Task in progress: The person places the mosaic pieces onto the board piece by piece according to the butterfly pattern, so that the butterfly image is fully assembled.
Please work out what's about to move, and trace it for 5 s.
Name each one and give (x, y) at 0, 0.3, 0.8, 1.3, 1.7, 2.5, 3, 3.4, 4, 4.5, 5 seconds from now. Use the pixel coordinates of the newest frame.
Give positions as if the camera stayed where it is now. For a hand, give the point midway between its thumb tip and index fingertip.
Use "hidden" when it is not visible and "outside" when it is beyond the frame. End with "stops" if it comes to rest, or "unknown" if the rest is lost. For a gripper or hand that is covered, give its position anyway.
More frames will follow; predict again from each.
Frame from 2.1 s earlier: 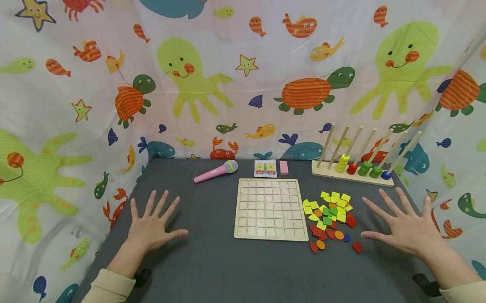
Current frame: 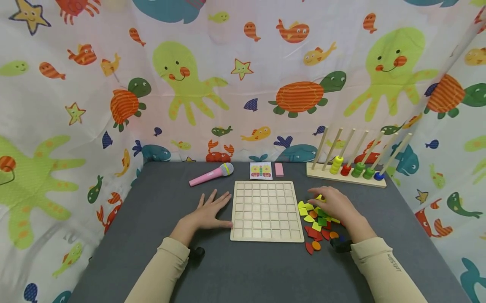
yellow mosaic tile: (301, 205) (301, 205) (302, 205) (291, 192) (279, 190) (261, 189) (249, 191) (242, 192) stops
right hand: (309, 196) (303, 201) (305, 202) (294, 189) (282, 187) (265, 187) (254, 187) (246, 188) (244, 189) (243, 189) (246, 187)

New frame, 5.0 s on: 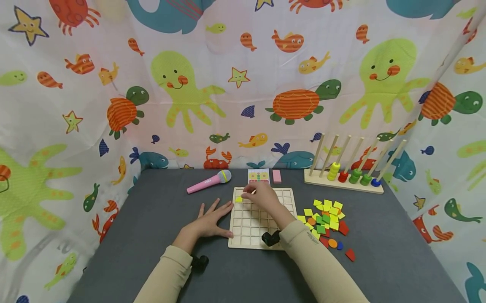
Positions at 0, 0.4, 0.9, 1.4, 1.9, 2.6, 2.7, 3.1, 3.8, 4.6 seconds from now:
yellow mosaic tile: (308, 212) (308, 212) (308, 212) (308, 212) (308, 212) (308, 212) (307, 212) (302, 206) (273, 195) (248, 196)
right hand: (244, 193) (250, 192) (260, 193) (277, 195) (296, 202) (307, 209) (307, 210) (305, 205) (277, 194) (251, 193)

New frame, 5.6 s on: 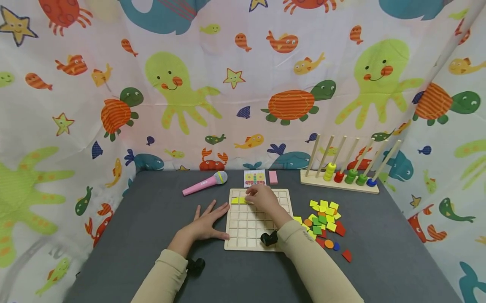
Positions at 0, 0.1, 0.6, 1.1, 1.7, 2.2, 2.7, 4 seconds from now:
yellow mosaic tile: (313, 204) (313, 204) (313, 204) hidden hidden (313, 206) (310, 203) (288, 189)
right hand: (248, 196) (249, 195) (263, 189) (278, 187) (297, 193) (311, 198) (314, 203) (289, 188)

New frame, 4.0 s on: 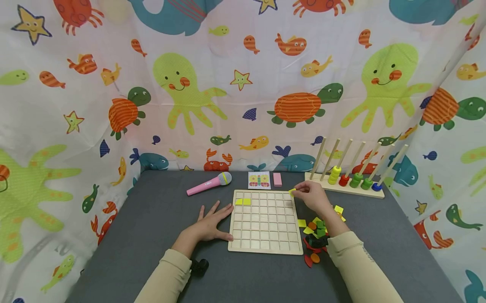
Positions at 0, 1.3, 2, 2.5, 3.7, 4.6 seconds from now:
yellow mosaic tile: (292, 191) (254, 201) stops
right hand: (294, 190) (256, 196) (257, 199) (259, 199) (306, 217) (313, 219)

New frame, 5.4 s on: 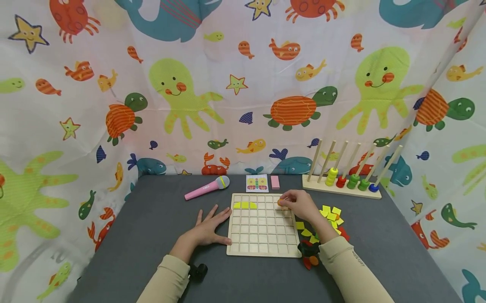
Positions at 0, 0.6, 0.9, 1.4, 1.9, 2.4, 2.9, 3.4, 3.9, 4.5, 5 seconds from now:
round orange mosaic tile: (282, 202) (266, 201) (262, 204) stops
yellow mosaic tile: (332, 216) (332, 216) (332, 216) (332, 216) (332, 216) (332, 216) hidden hidden hidden (330, 216) (323, 204)
right hand: (280, 201) (267, 200) (263, 201) (263, 201) (271, 199) (287, 200) (307, 205) (320, 211) (323, 214) (327, 214) (321, 205)

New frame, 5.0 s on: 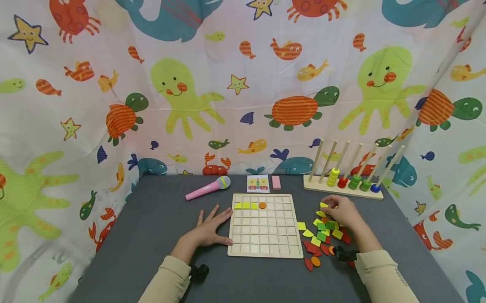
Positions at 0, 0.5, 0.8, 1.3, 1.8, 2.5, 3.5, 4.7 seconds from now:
yellow mosaic tile: (324, 205) (300, 201) (288, 202) (273, 204) stops
right hand: (322, 206) (301, 199) (290, 200) (276, 199) (272, 201) (274, 202) (310, 198) (327, 203)

